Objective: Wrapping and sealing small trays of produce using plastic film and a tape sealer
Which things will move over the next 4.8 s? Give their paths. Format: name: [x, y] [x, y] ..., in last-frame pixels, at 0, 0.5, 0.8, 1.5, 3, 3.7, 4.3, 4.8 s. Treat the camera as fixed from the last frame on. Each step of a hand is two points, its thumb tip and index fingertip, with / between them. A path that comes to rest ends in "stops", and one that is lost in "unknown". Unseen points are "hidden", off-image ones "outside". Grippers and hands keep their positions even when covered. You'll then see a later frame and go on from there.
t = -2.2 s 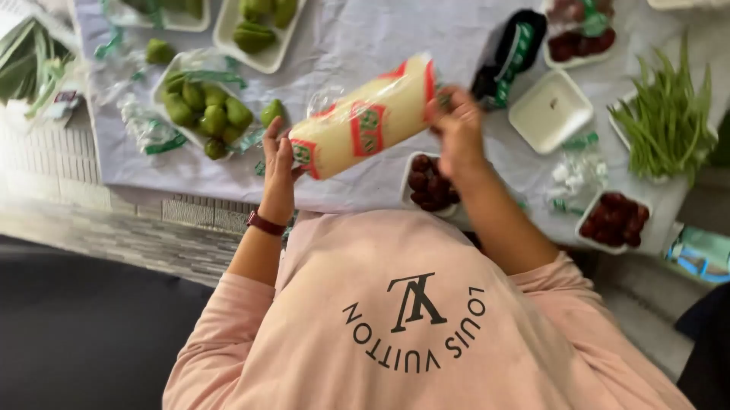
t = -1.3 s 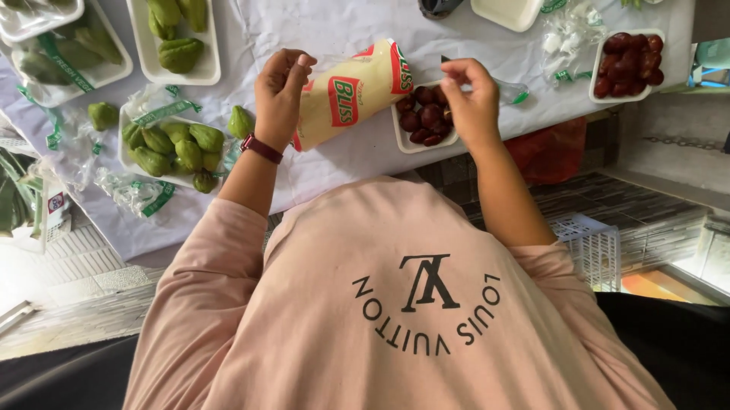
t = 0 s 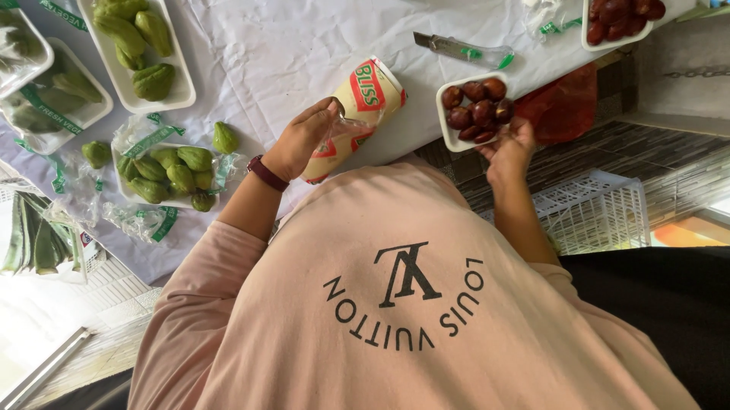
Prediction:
Bliss plastic film roll: [352, 120] [365, 139] [365, 145] [354, 147] stops
white tray of dark red round fruit: [476, 110] [414, 51] [362, 66] [352, 98] [350, 102] [352, 105] [362, 109] [356, 112]
left hand: [339, 110]/[345, 107] [355, 116]/[345, 138] [339, 99]/[344, 126] [353, 97]/[314, 71] [320, 27]/[302, 28] [313, 35]/[313, 52] [330, 117]/[336, 111] [346, 106]/[351, 78]
right hand: [508, 124]/[507, 120] [462, 40]/[455, 28] [380, 32]/[383, 34] [361, 49]/[360, 45] [378, 25]/[378, 43] [381, 37]/[385, 54] [389, 82]/[392, 81] [378, 84]/[378, 80]

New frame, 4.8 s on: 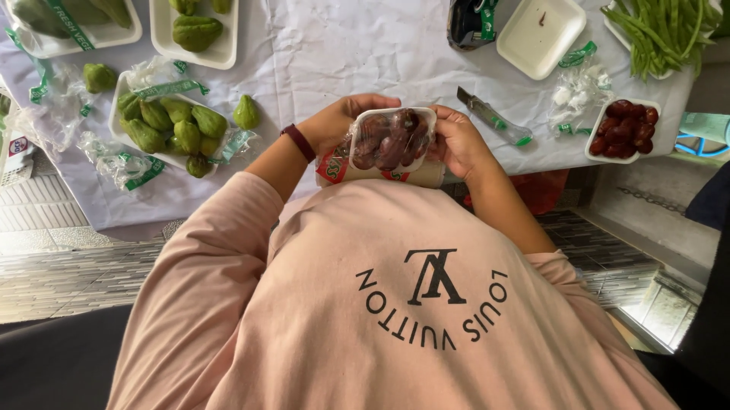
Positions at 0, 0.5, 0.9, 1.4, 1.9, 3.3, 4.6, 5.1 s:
Bliss plastic film roll: [379, 173] [379, 173] [379, 173] [379, 173] [379, 173] [362, 74] [370, 85] [370, 85]
white tray of dark red round fruit: [391, 139] [390, 131] [391, 130] [392, 127] [389, 123] [369, 91] [380, 149] [386, 152]
left hand: [389, 133]/[400, 109] [372, 81]/[394, 103] [367, 77]/[395, 103] [369, 76]/[400, 102] [356, 78]/[395, 102] [332, 31]/[360, 45] [340, 112]/[370, 115] [336, 118]/[388, 129]
right hand: [418, 121]/[420, 117] [438, 130]/[425, 128] [444, 131]/[437, 135] [424, 125]/[427, 126] [435, 121]/[436, 128] [407, 58]/[404, 67] [419, 89]/[375, 107] [402, 99]/[386, 111]

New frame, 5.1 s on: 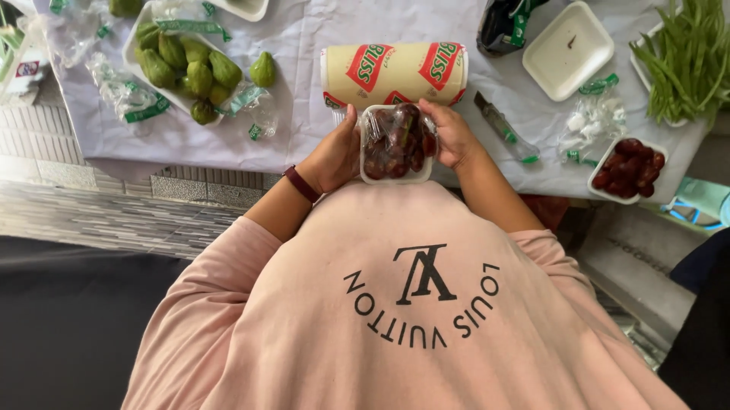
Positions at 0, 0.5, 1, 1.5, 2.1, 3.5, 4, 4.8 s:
white tray of dark red round fruit: [396, 142] [393, 146] [395, 139] [396, 142] [389, 151] [384, 143] [364, 131] [415, 156]
green utility knife: [505, 129] [505, 129] [505, 129] [505, 129] [495, 116] [519, 103] [562, 102] [562, 102]
left hand: [355, 93]/[403, 117] [355, 122]/[378, 138] [343, 110]/[338, 96] [341, 69]/[402, 91] [378, 105]/[394, 96] [377, 91]/[395, 105] [369, 90]/[387, 110] [382, 107]/[420, 94]
right hand: [422, 96]/[404, 104] [419, 106]/[401, 112] [423, 104]/[408, 104] [425, 105]/[410, 101] [492, 131]/[501, 99] [516, 105]/[511, 82] [404, 94]/[389, 71] [466, 86]/[428, 98]

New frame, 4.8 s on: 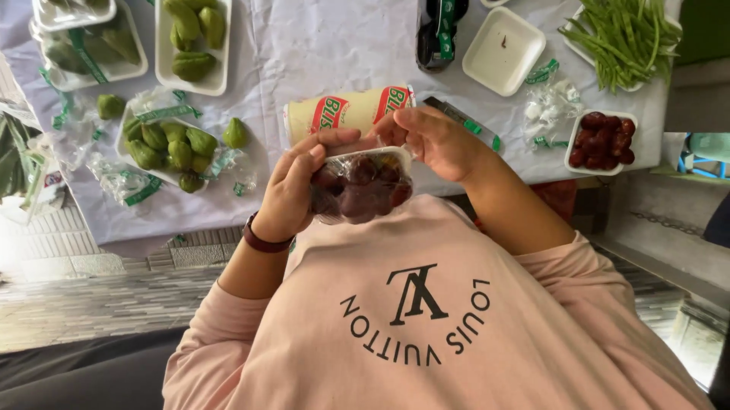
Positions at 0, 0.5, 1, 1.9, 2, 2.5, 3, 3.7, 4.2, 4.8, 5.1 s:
white tray of dark red round fruit: [360, 184] [362, 187] [363, 184] [368, 180] [368, 181] [369, 183] [357, 170] [377, 160] [378, 154] [369, 169] [369, 185]
left hand: [318, 151]/[352, 131] [323, 156]/[351, 140] [321, 151]/[355, 136] [325, 149]/[360, 131] [324, 150]/[358, 131] [323, 151]/[358, 134] [304, 141]/[349, 116] [321, 138]/[355, 115] [309, 126]/[349, 105] [298, 141]/[338, 126] [302, 150]/[340, 140]
right hand: [396, 114]/[370, 130] [388, 121]/[389, 135] [422, 136]/[409, 127] [436, 139]/[437, 148] [437, 141]/[440, 150] [433, 139]/[435, 147] [398, 119]/[401, 129] [452, 95]/[444, 104] [433, 103]/[430, 113] [406, 121]/[418, 130] [405, 138]/[408, 150]

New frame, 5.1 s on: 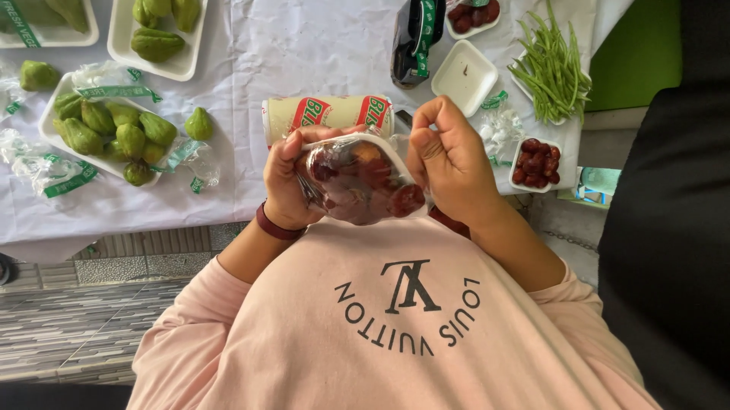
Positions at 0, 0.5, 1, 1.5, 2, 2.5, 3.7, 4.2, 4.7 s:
white tray of dark red round fruit: [360, 178] [358, 188] [351, 195] [355, 189] [376, 196] [369, 165] [382, 172] [386, 180] [392, 191]
left hand: [294, 138]/[336, 131] [302, 142]/[338, 144] [300, 151]/[334, 147] [304, 147]/[336, 142] [337, 147]/[373, 149] [322, 65]/[362, 76] [352, 151]/[370, 145] [358, 153]/[387, 147] [368, 152]/[386, 162]
right hand: [418, 127]/[413, 141] [394, 142]/[391, 150] [392, 159]/[389, 135] [399, 142]/[393, 153] [381, 151]/[367, 149] [414, 137]/[379, 136] [405, 124]/[400, 136] [415, 111]/[418, 120] [396, 133]/[397, 141]

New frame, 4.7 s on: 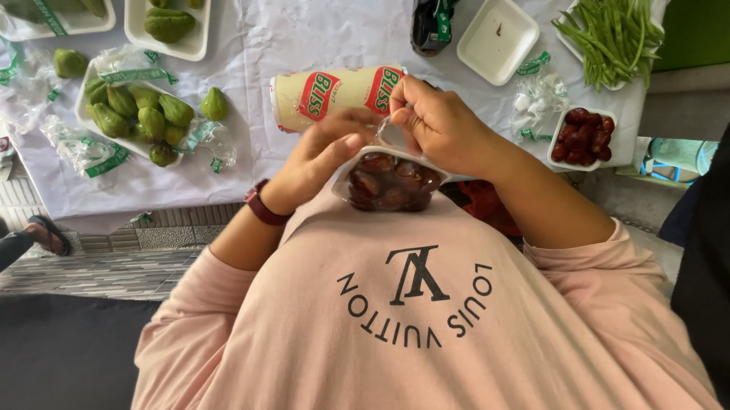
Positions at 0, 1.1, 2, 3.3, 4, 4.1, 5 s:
Bliss plastic film roll: [339, 96] [339, 96] [339, 96] [322, 18] hidden hidden hidden
white tray of dark red round fruit: [390, 180] [387, 177] [370, 163] [406, 147] [373, 120] [370, 124] [372, 116]
left hand: [360, 138]/[386, 147] [370, 128]/[390, 102] [331, 115]/[357, 114] [329, 55]/outside [342, 65]/[390, 62] [340, 72]/[387, 63] [409, 63]/[401, 39]
right hand: [401, 113]/[401, 122] [357, 146]/[351, 137] [402, 120]/[372, 109] [435, 124]/[424, 128] [377, 166]/[398, 138] [376, 168]/[398, 143] [453, 30]/[449, 36]

